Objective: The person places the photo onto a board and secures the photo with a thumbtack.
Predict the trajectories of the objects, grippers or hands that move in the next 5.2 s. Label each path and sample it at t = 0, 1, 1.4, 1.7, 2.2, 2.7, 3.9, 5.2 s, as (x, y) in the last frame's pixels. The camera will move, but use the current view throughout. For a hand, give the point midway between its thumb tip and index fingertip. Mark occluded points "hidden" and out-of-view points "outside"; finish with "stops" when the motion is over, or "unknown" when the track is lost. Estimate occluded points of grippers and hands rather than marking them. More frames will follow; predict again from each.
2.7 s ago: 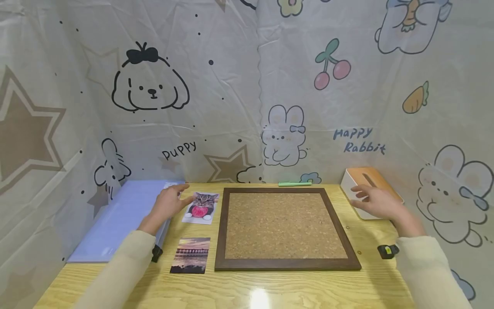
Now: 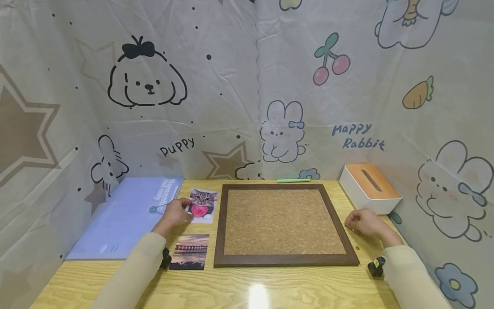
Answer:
cat photo with pink ball: (201, 206) (200, 207) (203, 202) (209, 202) (225, 208) (240, 216) (251, 228) (252, 228)
blue thumbtack: (346, 225) (343, 218) (338, 215) (331, 212) (315, 204) (296, 203) (264, 208) (254, 211)
left hand: (193, 208) (193, 203) (194, 199) (199, 200) (214, 205) (229, 213) (241, 228) (241, 229)
right hand: (345, 223) (341, 214) (334, 210) (328, 207) (312, 202) (294, 201) (264, 206) (254, 209)

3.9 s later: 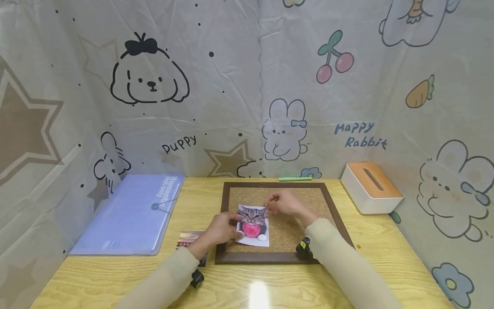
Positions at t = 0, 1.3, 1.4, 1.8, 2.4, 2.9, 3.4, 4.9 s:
blue thumbtack: (266, 206) (255, 209) stops
left hand: (242, 226) (243, 226) (243, 227) (243, 227) (243, 228) (241, 226) (230, 219) (189, 228)
right hand: (265, 204) (255, 207) (255, 208) (256, 208) (258, 206) (268, 205) (277, 207) (315, 211)

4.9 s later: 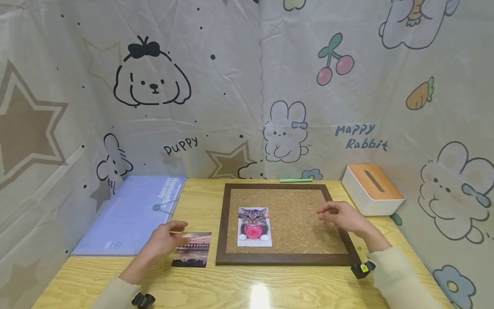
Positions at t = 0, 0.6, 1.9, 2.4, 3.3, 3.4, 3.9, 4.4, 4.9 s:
sunset bridge photo: (193, 249) (193, 249) (192, 244) (196, 240) (198, 225) (199, 222) (212, 218) (234, 214) (256, 212)
orange thumbtack: (360, 248) (360, 248) (360, 248) (359, 247) (358, 236) (357, 231) (348, 220) (340, 213) (332, 208)
left hand: (190, 229) (188, 238) (184, 239) (188, 233) (190, 222) (190, 219) (207, 212) (226, 209) (246, 206)
right hand: (316, 212) (325, 214) (346, 229) (359, 244) (355, 231) (354, 227) (344, 217) (337, 209) (329, 205)

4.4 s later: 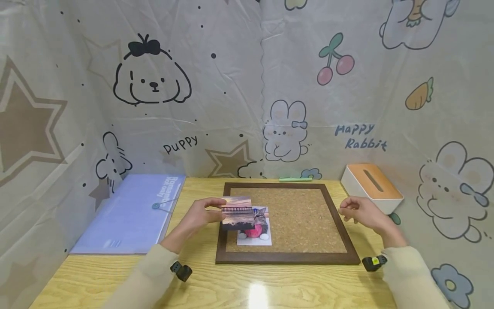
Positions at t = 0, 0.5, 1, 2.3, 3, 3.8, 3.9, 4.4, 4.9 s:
sunset bridge photo: (238, 213) (258, 211) (276, 212) (297, 223) stops
orange thumbtack: (340, 212) (331, 208) (323, 206) (306, 209) (300, 212) stops
left hand: (226, 208) (246, 205) (265, 207) (285, 218) (286, 219) (285, 218) (285, 218) (284, 219) (279, 212)
right hand: (336, 208) (329, 205) (321, 203) (304, 206) (298, 211) stops

